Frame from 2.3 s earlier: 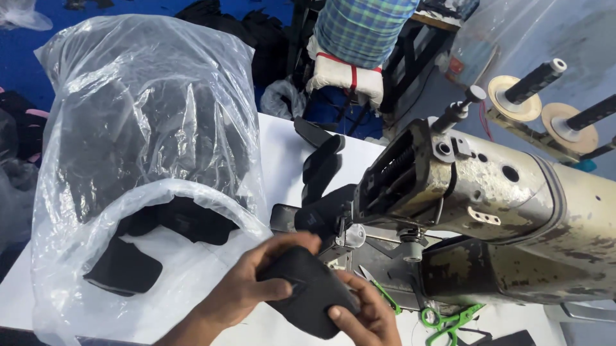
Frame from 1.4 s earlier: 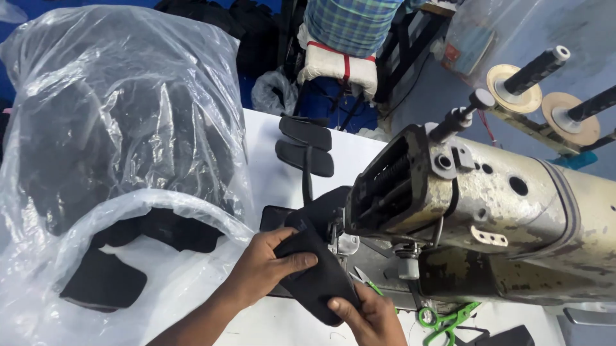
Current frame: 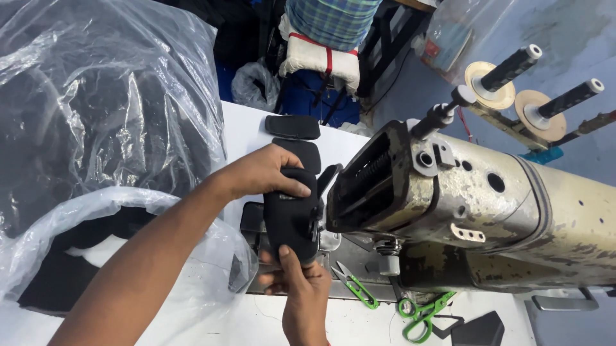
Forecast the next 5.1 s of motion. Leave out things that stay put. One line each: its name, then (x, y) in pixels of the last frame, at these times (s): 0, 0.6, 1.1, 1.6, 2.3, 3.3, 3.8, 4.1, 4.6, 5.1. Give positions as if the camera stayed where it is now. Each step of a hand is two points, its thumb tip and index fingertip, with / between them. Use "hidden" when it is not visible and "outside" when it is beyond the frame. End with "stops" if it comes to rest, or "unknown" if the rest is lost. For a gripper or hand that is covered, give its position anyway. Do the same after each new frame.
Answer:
black padded fabric piece: (291, 216) (268, 236) (283, 261) (287, 232) (296, 225) stops
black padded fabric piece: hidden hidden hidden hidden hidden (266, 295) (288, 288) (297, 278) (301, 257) (298, 253)
left hand: (306, 195)/(304, 186) (258, 231)/(262, 217) (275, 280)/(283, 268) (279, 249)/(285, 244) (247, 236)/(246, 236) (240, 330)/(249, 289) (275, 276)/(282, 268) (295, 266)/(296, 255) (307, 227)/(308, 227) (313, 228)/(309, 223)
right hand: (287, 249)/(271, 255) (308, 255)/(294, 265) (313, 267)/(310, 258) (303, 271)/(297, 275) (286, 299)/(282, 301) (292, 317)/(296, 299) (330, 314)/(323, 297) (338, 312)/(322, 296) (327, 270)/(319, 272) (310, 271)/(300, 279)

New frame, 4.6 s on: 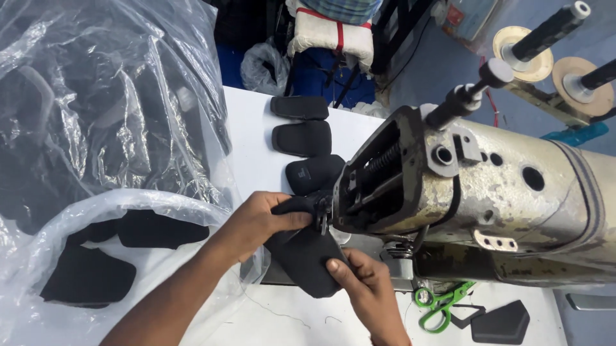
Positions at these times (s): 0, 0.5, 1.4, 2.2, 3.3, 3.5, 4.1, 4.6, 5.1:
black padded fabric piece: (306, 248) (303, 245) (294, 204) (294, 256) (299, 212) (291, 216) stops
black padded fabric piece: hidden hidden hidden hidden (138, 234) (138, 234) (167, 232) (290, 291) (249, 247)
left hand: (309, 219)/(312, 218) (317, 219)/(313, 214) (302, 188)/(294, 177) (282, 279)/(290, 268) (297, 202)/(289, 188) (227, 218)/(228, 213) (196, 262)/(194, 239) (274, 276)/(284, 261) (207, 226)/(222, 213)
right hand: (333, 262)/(325, 265) (314, 265)/(304, 272) (309, 244)/(299, 257) (322, 256)/(316, 250) (279, 274)/(276, 276) (298, 290)/(294, 291) (296, 300)/(294, 298) (323, 303)/(332, 268) (328, 315)/(334, 310)

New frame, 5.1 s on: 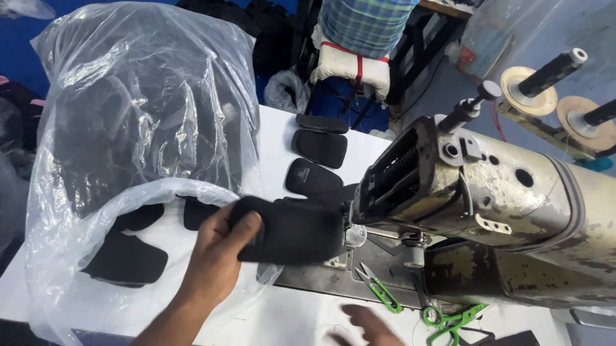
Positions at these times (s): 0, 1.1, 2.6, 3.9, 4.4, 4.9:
black padded fabric piece: (287, 232) (330, 264) (324, 208) (315, 235) (315, 223) (328, 213)
left hand: (247, 216)/(258, 207) (333, 252)/(330, 244) (330, 194)/(337, 182) (310, 251)/(316, 252) (311, 241)/(313, 238) (265, 240)/(248, 244)
right hand: (344, 318)/(350, 314) (345, 290)/(342, 289) (322, 239)/(308, 245) (331, 268)/(330, 263) (329, 259)/(324, 258) (316, 281)/(312, 286)

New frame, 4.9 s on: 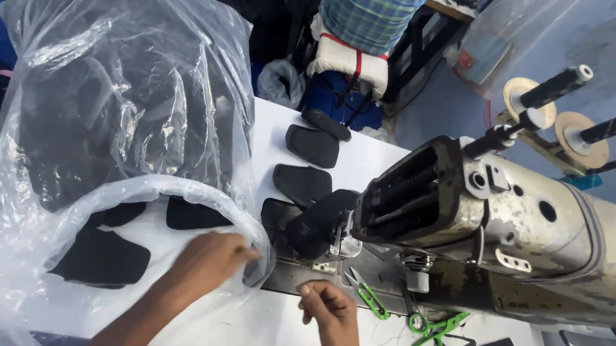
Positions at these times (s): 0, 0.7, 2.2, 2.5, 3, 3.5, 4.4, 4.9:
black padded fabric piece: hidden (196, 217) (330, 262) (333, 251) (329, 224) (306, 226) (317, 241) (315, 231)
left hand: (255, 244)/(236, 247) (214, 249)/(215, 240) (329, 242)/(321, 240) (329, 227)/(326, 221) (335, 207)/(333, 198) (298, 218)/(300, 202) (306, 258)/(309, 254) (308, 246)/(308, 239)
right hand: (306, 289)/(302, 293) (301, 302)/(298, 305) (343, 277)/(334, 283) (336, 265)/(322, 273) (318, 252)/(305, 258) (333, 254)/(318, 263) (324, 276)/(323, 270) (320, 271)/(317, 278)

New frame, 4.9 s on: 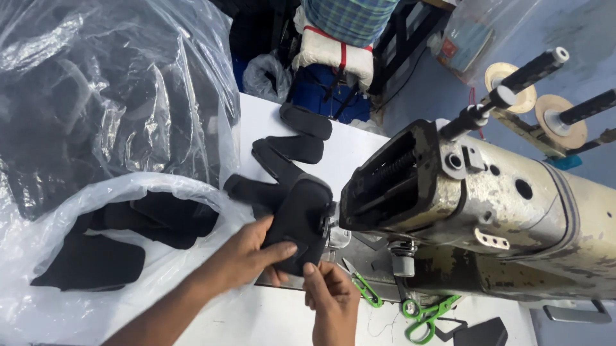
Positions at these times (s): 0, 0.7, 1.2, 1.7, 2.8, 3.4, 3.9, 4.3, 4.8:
black padded fabric piece: (298, 226) (250, 210) stops
black padded fabric piece: hidden (195, 221) (250, 246) (289, 277) (305, 254) (304, 218) (276, 217) (276, 244) (297, 241)
left hand: (294, 241)/(295, 234) (199, 214)/(203, 194) (250, 261)/(247, 237) (283, 274)/(290, 255) (311, 224)/(310, 226) (320, 198)/(322, 194) (276, 207)/(279, 195) (263, 252)/(271, 240) (293, 266)/(299, 252)
right hand: (309, 265)/(305, 272) (310, 286)/(306, 287) (304, 291)/(304, 281) (314, 309)/(320, 283) (324, 271)/(312, 277) (303, 249)/(292, 256) (315, 247)/(303, 257) (313, 248)/(304, 257) (319, 271)/(317, 262)

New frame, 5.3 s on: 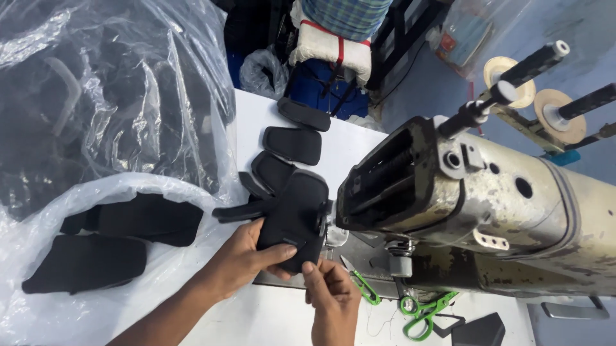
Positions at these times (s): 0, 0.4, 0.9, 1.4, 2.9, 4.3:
black padded fabric piece: (294, 221) (301, 207) (305, 215) (305, 215) (305, 215) hidden
black padded fabric piece: (159, 216) (159, 216) (141, 221) (260, 309) (313, 250) (307, 202)
left hand: (293, 247)/(297, 231) (298, 202)/(297, 196) (182, 236)/(158, 190) (260, 304)/(264, 286) (312, 227)/(315, 226) (306, 189)/(309, 182)
right hand: (308, 265)/(305, 267) (270, 291)/(271, 293) (275, 304)/(275, 306) (290, 323)/(298, 282) (335, 271)/(325, 283) (301, 237)/(283, 244)

